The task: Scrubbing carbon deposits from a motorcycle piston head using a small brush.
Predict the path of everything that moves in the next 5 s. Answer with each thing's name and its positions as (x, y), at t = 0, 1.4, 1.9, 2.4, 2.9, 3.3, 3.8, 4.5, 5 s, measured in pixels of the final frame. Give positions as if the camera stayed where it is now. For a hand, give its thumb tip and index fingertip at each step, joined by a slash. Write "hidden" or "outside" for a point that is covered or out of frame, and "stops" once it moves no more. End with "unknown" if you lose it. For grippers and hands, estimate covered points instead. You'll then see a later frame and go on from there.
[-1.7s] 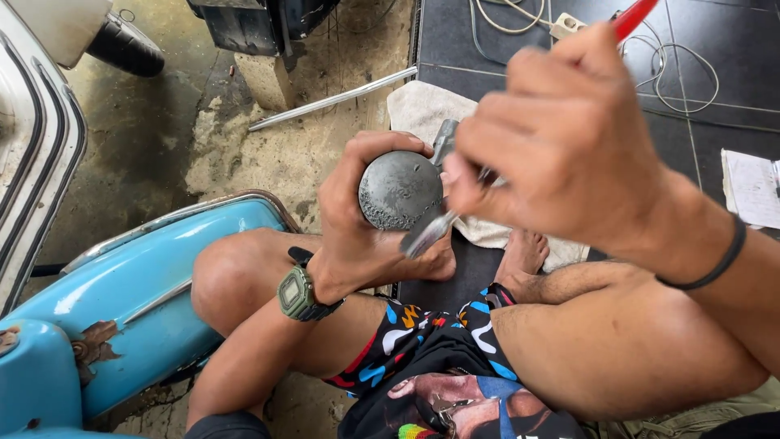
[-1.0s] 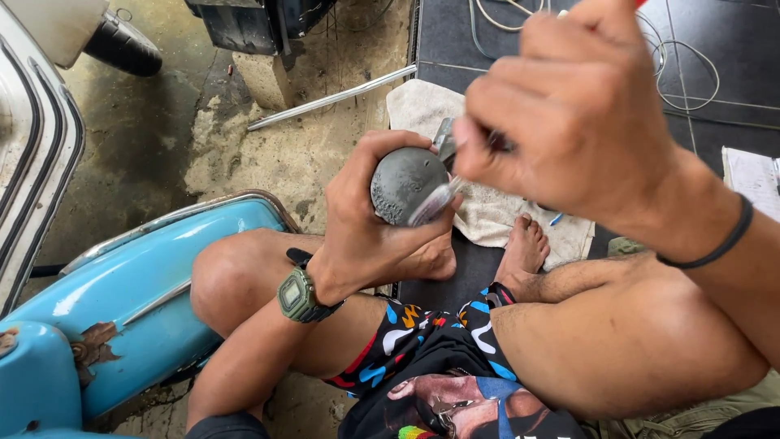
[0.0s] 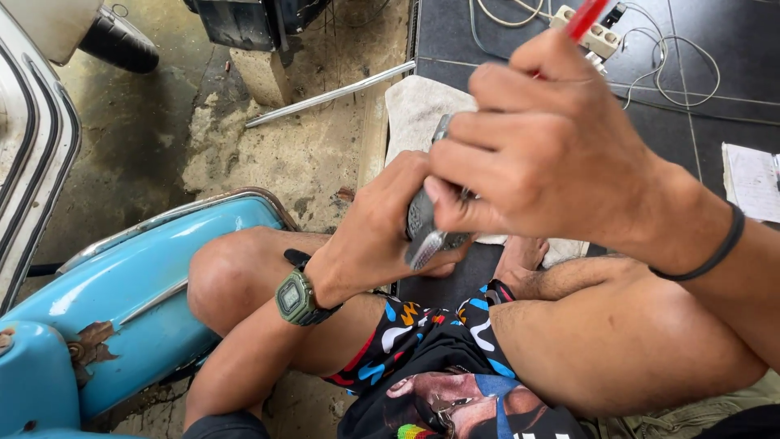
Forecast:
gray metal piston: (420, 216) (459, 251) (464, 264) (466, 263) (457, 250) (467, 264) (450, 247) (443, 229) (433, 213)
small red-handled brush: (428, 248) (457, 235) (441, 263) (448, 266) (453, 233) (448, 267) (455, 247) (458, 230) (456, 237)
left hand: (458, 246)/(449, 180) (463, 280)/(478, 201) (461, 282)/(448, 232) (458, 283)/(461, 224) (458, 284)/(471, 200) (455, 276)/(461, 223) (450, 283)/(473, 187) (456, 263)/(466, 191) (459, 249)/(461, 181)
right hand: (422, 151)/(463, 163) (455, 148)/(499, 153) (430, 168)/(467, 180) (429, 177)/(473, 181) (450, 145)/(500, 147) (435, 178)/(475, 179) (441, 163)/(489, 161) (459, 133)/(515, 140) (451, 142)/(501, 152)

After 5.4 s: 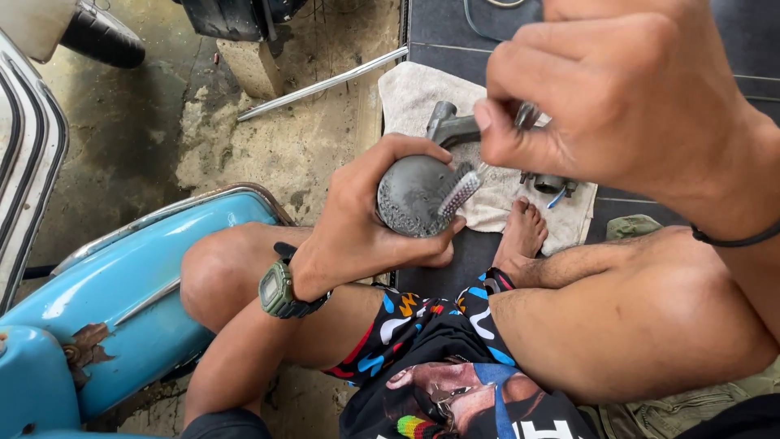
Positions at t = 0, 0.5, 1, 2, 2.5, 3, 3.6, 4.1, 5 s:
gray metal piston: (417, 195) (394, 188) (382, 180) (373, 178) (372, 177) (373, 179) (376, 179) stops
small red-handled brush: (459, 195) (427, 237) (445, 165) (418, 216) (432, 191) (412, 225) (417, 217) (426, 197) (430, 188)
left hand: (450, 231)/(443, 160) (450, 235)/(411, 141) (434, 191)/(397, 128) (436, 196)/(382, 126) (437, 192)/(384, 127) (439, 206)/(384, 127) (438, 190)/(386, 125) (436, 196)/(383, 126) (427, 199)/(384, 124)
right hand: (487, 86)/(527, 99) (440, 131)/(472, 143) (490, 61)/(531, 82) (444, 119)/(482, 141) (462, 94)/(494, 115) (442, 117)/(472, 141) (444, 112)/(479, 139) (455, 103)/(488, 121) (469, 90)/(492, 120)

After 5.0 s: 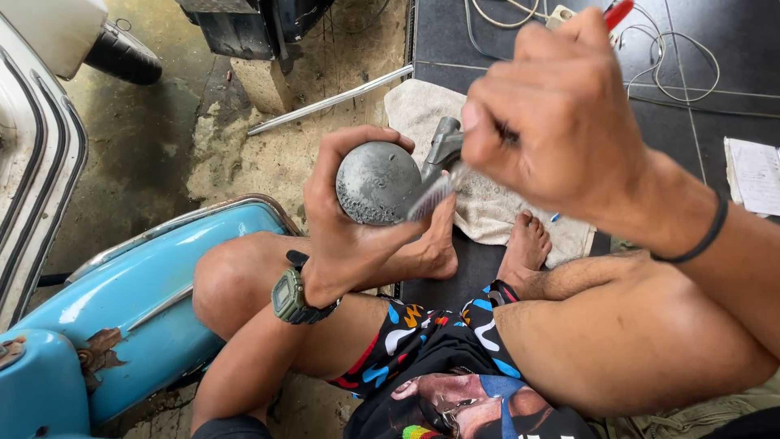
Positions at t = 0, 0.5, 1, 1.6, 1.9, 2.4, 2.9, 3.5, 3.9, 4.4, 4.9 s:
small red-handled brush: (431, 198) (425, 212) (421, 224) (418, 226) (421, 212) (435, 177) (410, 235) (410, 229) (420, 211) (413, 214) (437, 166)
left hand: (428, 208)/(387, 136) (439, 194)/(385, 139) (437, 202)/(392, 141) (435, 200)/(391, 136) (440, 189)/(386, 131) (440, 197)/(387, 135) (440, 197)/(391, 136) (434, 200)/(384, 136) (439, 187)/(386, 135) (439, 196)/(390, 131) (434, 190)/(392, 133)
right hand: (469, 104)/(491, 132) (448, 119)/(486, 149) (452, 125)/(483, 150) (444, 133)/(472, 154) (446, 120)/(473, 144) (449, 121)/(475, 147) (465, 111)/(489, 134) (433, 138)/(462, 151) (450, 112)/(474, 141) (438, 127)/(462, 139) (483, 72)/(511, 110)

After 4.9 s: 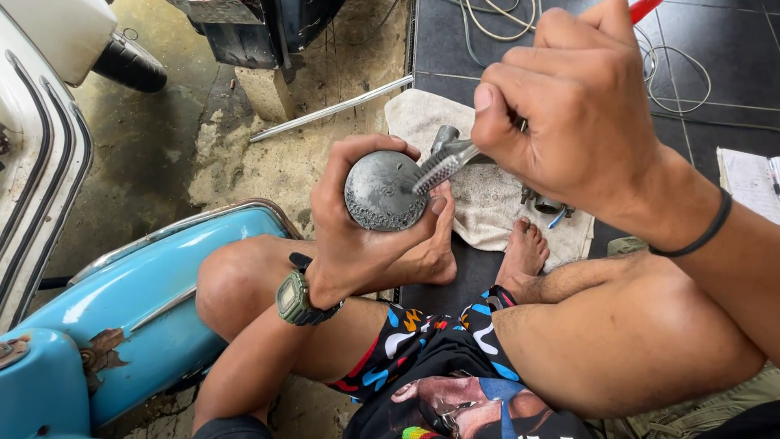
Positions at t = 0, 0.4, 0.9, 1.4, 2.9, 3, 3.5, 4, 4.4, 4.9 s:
gray metal piston: (385, 190) (388, 193) (385, 191) (388, 197) (397, 198) (398, 198) (401, 203) (420, 216) (431, 222) (460, 259)
small red-handled brush: (439, 173) (424, 217) (435, 196) (425, 224) (433, 215) (444, 198) (444, 217) (437, 262) (440, 235) (437, 268)
left hand: (436, 196)/(396, 142) (442, 200)/(396, 144) (437, 207)/(395, 144) (442, 202)/(397, 147) (448, 217)/(411, 155) (448, 216)/(412, 153) (451, 227)/(418, 162) (458, 252)/(445, 181) (460, 254)/(452, 182) (471, 278)/(470, 213)
right hand: (484, 83)/(511, 120) (453, 129)/(475, 154) (475, 104)/(494, 133) (453, 134)/(478, 158) (463, 126)/(485, 150) (483, 106)/(504, 138) (467, 130)/(495, 151) (441, 173)/(476, 181) (448, 141)/(482, 160) (440, 177)/(479, 186)

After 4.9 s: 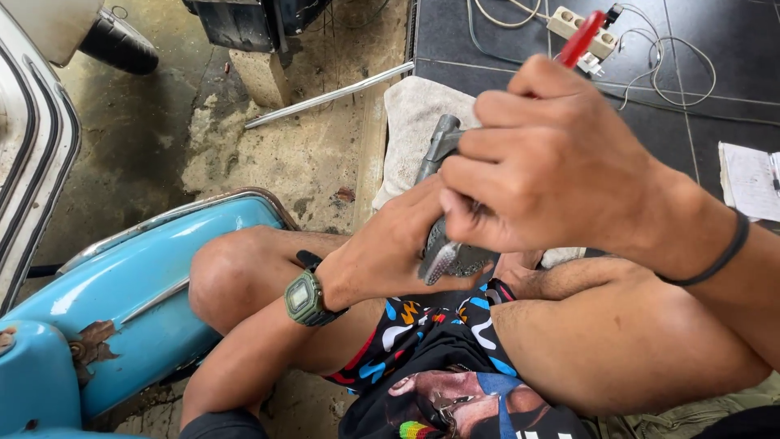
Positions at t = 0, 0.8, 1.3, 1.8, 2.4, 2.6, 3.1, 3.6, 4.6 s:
small red-handled brush: (441, 262) (455, 215) (439, 269) (459, 230) (449, 238) (435, 277) (449, 244) (443, 254) (456, 237)
left hand: (474, 274)/(476, 207) (473, 270)/(482, 208) (472, 271)/(462, 220) (473, 277)/(482, 196) (471, 278)/(477, 195) (462, 284)/(460, 243) (469, 287)/(482, 192) (462, 291)/(478, 216) (469, 284)/(485, 217)
right hand: (447, 170)/(486, 180) (474, 118)/(511, 135) (432, 184)/(465, 186) (464, 137)/(511, 152) (446, 152)/(495, 158) (422, 204)/(451, 194) (451, 155)/(497, 167) (435, 175)/(477, 174) (459, 149)/(509, 165)

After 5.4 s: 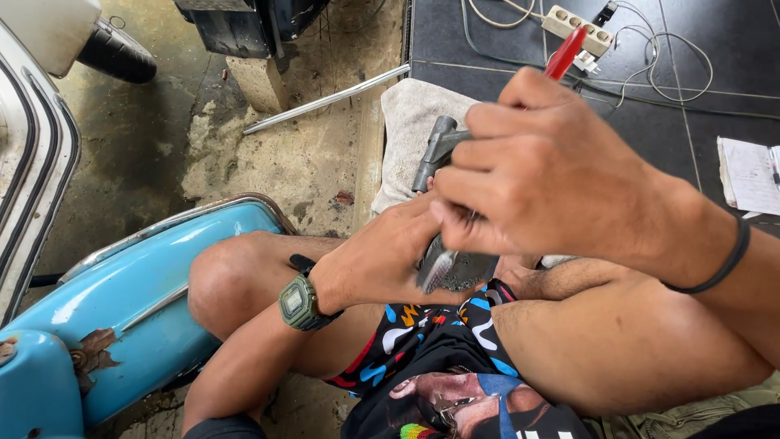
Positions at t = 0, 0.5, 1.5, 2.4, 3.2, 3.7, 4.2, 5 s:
gray metal piston: (462, 266) (454, 253) (445, 248) (432, 234) (431, 230) (435, 229) (432, 231) (428, 235)
small red-handled brush: (438, 270) (449, 238) (439, 262) (443, 259) (445, 265) (456, 241) (446, 258) (443, 272)
left hand: (463, 293)/(463, 230) (466, 285)/(477, 216) (464, 277)/(462, 216) (463, 264)/(456, 198) (463, 259)/(457, 191) (462, 260)/(459, 194) (460, 262)/(459, 194) (465, 263)/(454, 201)
right hand: (432, 186)/(473, 189) (455, 152)/(502, 162) (441, 175)/(484, 184) (441, 172)/(492, 182) (450, 177)/(492, 184) (468, 147)/(509, 161) (448, 167)/(490, 182) (442, 181)/(484, 191)

